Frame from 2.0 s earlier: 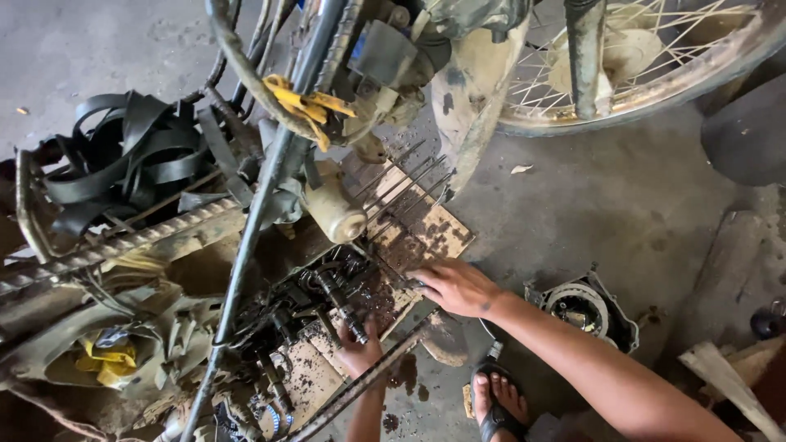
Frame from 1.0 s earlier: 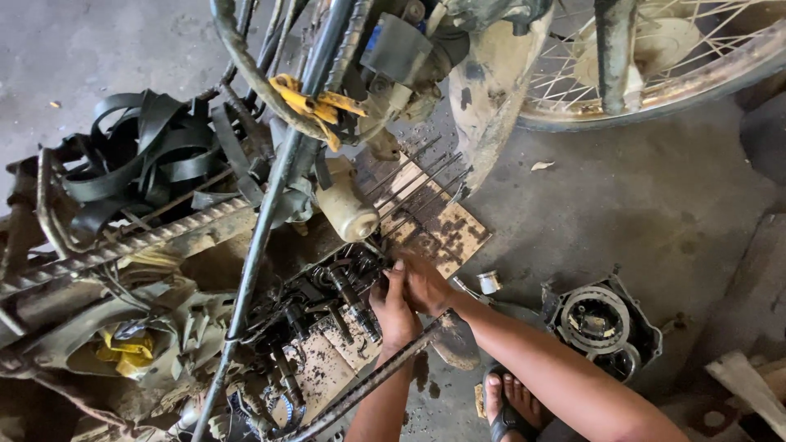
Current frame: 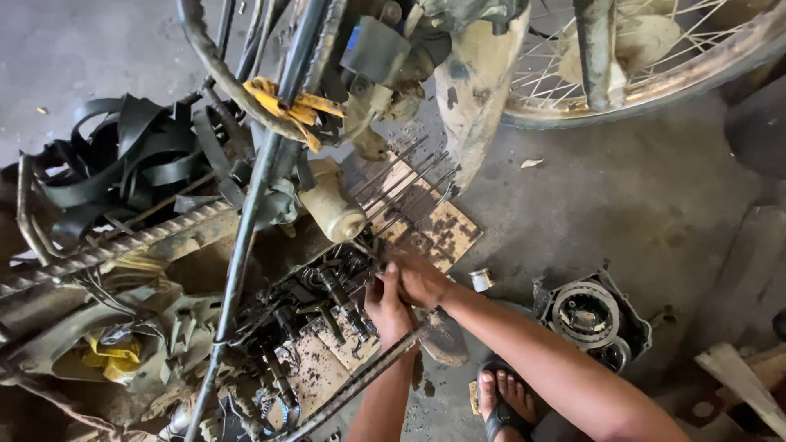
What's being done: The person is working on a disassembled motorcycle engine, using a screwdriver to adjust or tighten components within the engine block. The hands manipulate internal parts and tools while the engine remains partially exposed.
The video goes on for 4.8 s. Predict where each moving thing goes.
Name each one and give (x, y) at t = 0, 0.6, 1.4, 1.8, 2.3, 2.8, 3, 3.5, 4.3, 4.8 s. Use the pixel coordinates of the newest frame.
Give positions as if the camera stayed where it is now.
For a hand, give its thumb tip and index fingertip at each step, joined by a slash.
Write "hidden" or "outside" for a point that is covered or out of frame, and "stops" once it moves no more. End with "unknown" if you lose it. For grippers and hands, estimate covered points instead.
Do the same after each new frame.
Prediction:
left hand: (389, 269)/(395, 268) (388, 270)/(395, 262) (388, 270)/(393, 263) (383, 277)/(387, 272) (385, 274)/(388, 265) (388, 275)/(391, 264) (383, 278)/(389, 270) (384, 281)/(389, 273) (384, 307)/(363, 301) (389, 306)/(369, 293)
right hand: (376, 272)/(381, 276) (382, 268)/(384, 270) (385, 263)/(382, 266) (378, 279)/(372, 279) (387, 273)/(382, 271) (387, 276)/(384, 274) (388, 284)/(384, 284) (393, 286)/(384, 279) (396, 280)/(391, 272) (399, 281)/(398, 275)

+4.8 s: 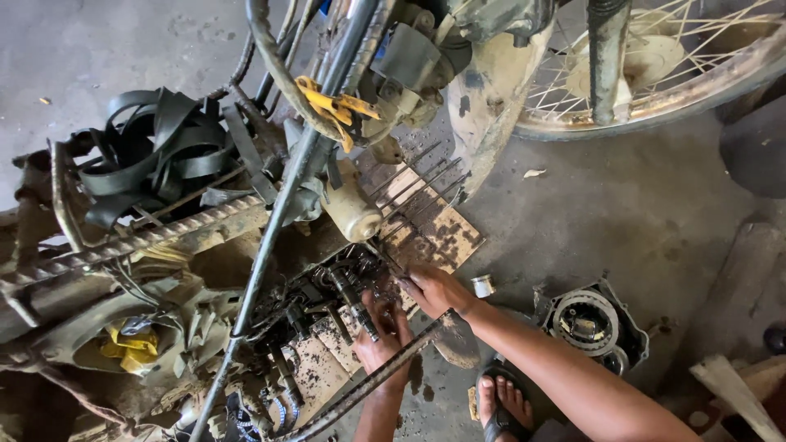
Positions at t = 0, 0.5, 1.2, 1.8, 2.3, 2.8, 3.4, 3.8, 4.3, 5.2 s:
blue-handled screwdriver: (404, 274) (440, 268) (402, 255) (394, 262) (407, 255) (413, 261) (408, 263) (435, 278) (403, 246) (396, 231)
left hand: (395, 307)/(375, 293) (421, 315)/(415, 305) (389, 284)/(363, 257) (395, 288)/(384, 261) (399, 286)/(369, 260) (394, 286)/(363, 259) (405, 292)/(377, 264) (421, 314)/(395, 288) (405, 322)/(383, 306) (338, 344)/(333, 322)
right hand: (404, 283)/(403, 278) (426, 274)/(423, 270) (372, 257)/(379, 233) (371, 259)/(374, 242) (383, 250)/(385, 236) (389, 254)/(388, 239) (389, 258)/(385, 246) (425, 278)/(412, 273) (360, 259)/(362, 241) (362, 259)/(358, 249)

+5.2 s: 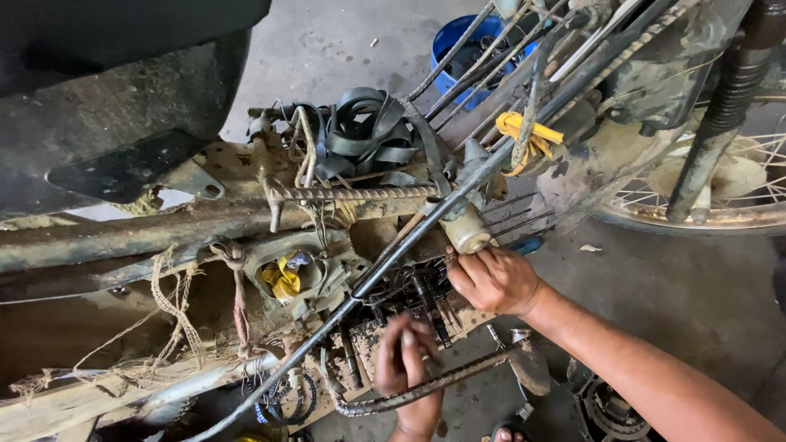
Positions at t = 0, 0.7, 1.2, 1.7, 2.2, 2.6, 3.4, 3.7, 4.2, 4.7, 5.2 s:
blue-handled screwdriver: (494, 253) (491, 259) (489, 260) (478, 300) (474, 309) (483, 316) (486, 265) (482, 257) (478, 258) (476, 265) (489, 302)
left hand: (411, 336)/(410, 316) (427, 275)/(427, 267) (429, 267)/(429, 267) (426, 269)/(423, 272) (425, 267)/(431, 273) (426, 279)/(433, 281) (414, 367)/(412, 369) (405, 363)/(397, 369) (412, 300)/(410, 286) (410, 277)/(419, 273) (410, 275)/(416, 275)
right hand: (456, 268)/(455, 258) (457, 268)/(458, 256) (460, 267)/(456, 252) (466, 293)/(468, 279) (460, 308)/(464, 297) (465, 301)/(465, 299) (440, 271)/(444, 258) (444, 271)/(451, 262) (443, 272)/(456, 269) (452, 269)/(452, 254) (477, 297)/(483, 284)

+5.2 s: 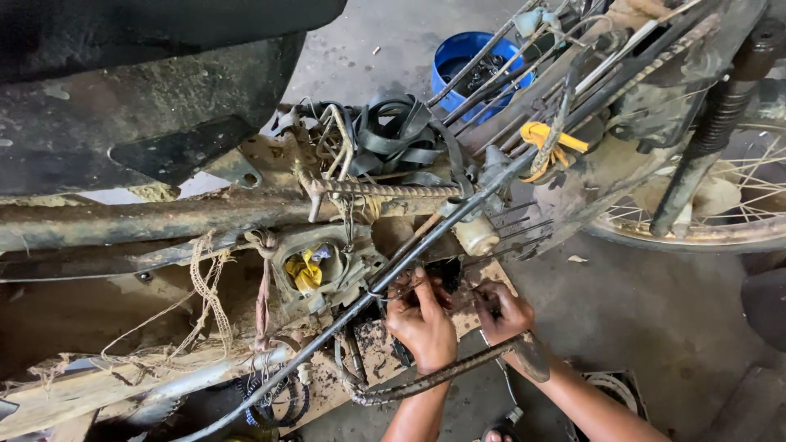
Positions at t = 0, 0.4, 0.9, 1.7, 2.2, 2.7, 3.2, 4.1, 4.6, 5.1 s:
blue-handled screwdriver: (490, 303) (472, 316) (463, 335) hidden hidden hidden hidden hidden hidden hidden
left hand: (419, 273)/(424, 274) (417, 292)/(421, 289) (426, 359)/(418, 360) (468, 374)/(466, 361) (502, 261)/(501, 257) (485, 252)/(499, 252) (481, 255)/(504, 258) (484, 262)/(499, 263) (488, 258)/(504, 261) (487, 260)/(504, 269)
right hand: (478, 298)/(485, 285) (459, 315)/(460, 305) (449, 343)/(463, 340) (503, 309)/(496, 293) (482, 265)/(488, 252) (501, 261)/(497, 250) (499, 267)/(495, 257) (495, 267)/(494, 257) (499, 276)/(497, 266) (501, 275)/(495, 267)

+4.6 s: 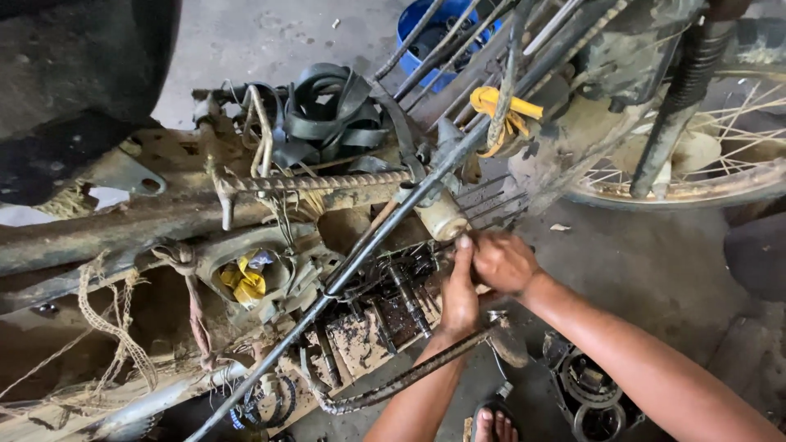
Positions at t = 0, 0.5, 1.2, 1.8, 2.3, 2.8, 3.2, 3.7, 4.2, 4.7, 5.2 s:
left hand: (460, 240)/(480, 241) (460, 243)/(482, 249) (460, 246)/(466, 252) (462, 253)/(463, 262) (462, 253)/(459, 267) (450, 287)/(466, 298) (470, 272)/(461, 270) (470, 266)/(464, 259) (449, 310)/(459, 311) (471, 263)/(469, 250) (457, 257)/(471, 251)
right hand: (478, 256)/(476, 246) (480, 255)/(473, 246) (472, 254)/(467, 250) (465, 269)/(464, 264) (466, 268)/(465, 264) (455, 308)/(454, 305) (463, 268)/(458, 260) (458, 262)/(456, 252) (469, 289)/(469, 285) (460, 254)/(458, 244) (459, 257)/(456, 246)

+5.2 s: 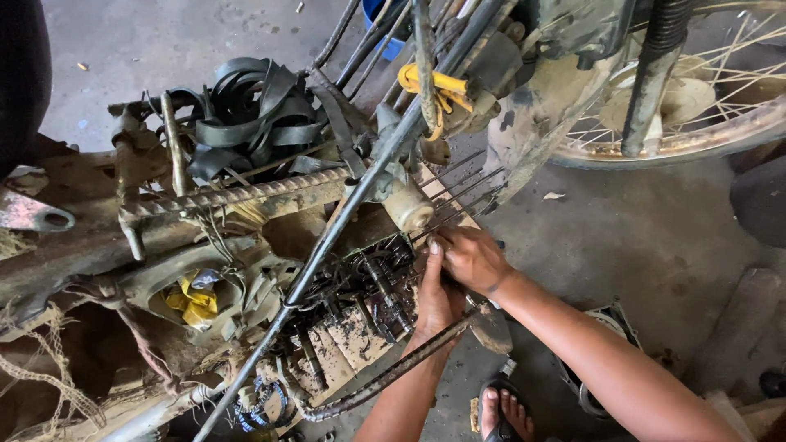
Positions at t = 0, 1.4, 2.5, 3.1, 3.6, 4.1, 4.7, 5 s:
left hand: (432, 245)/(452, 236) (433, 240)/(447, 233) (434, 247)/(444, 242) (424, 260)/(438, 276) (434, 254)/(440, 255) (432, 257)/(432, 263) (430, 261)/(431, 270) (428, 266)/(428, 271)
right hand: (438, 244)/(434, 233) (449, 242)/(439, 232) (445, 253)/(436, 239) (430, 277)/(424, 265) (442, 262)/(438, 251) (434, 263)/(436, 261) (419, 271)/(425, 267) (416, 281)/(414, 275)

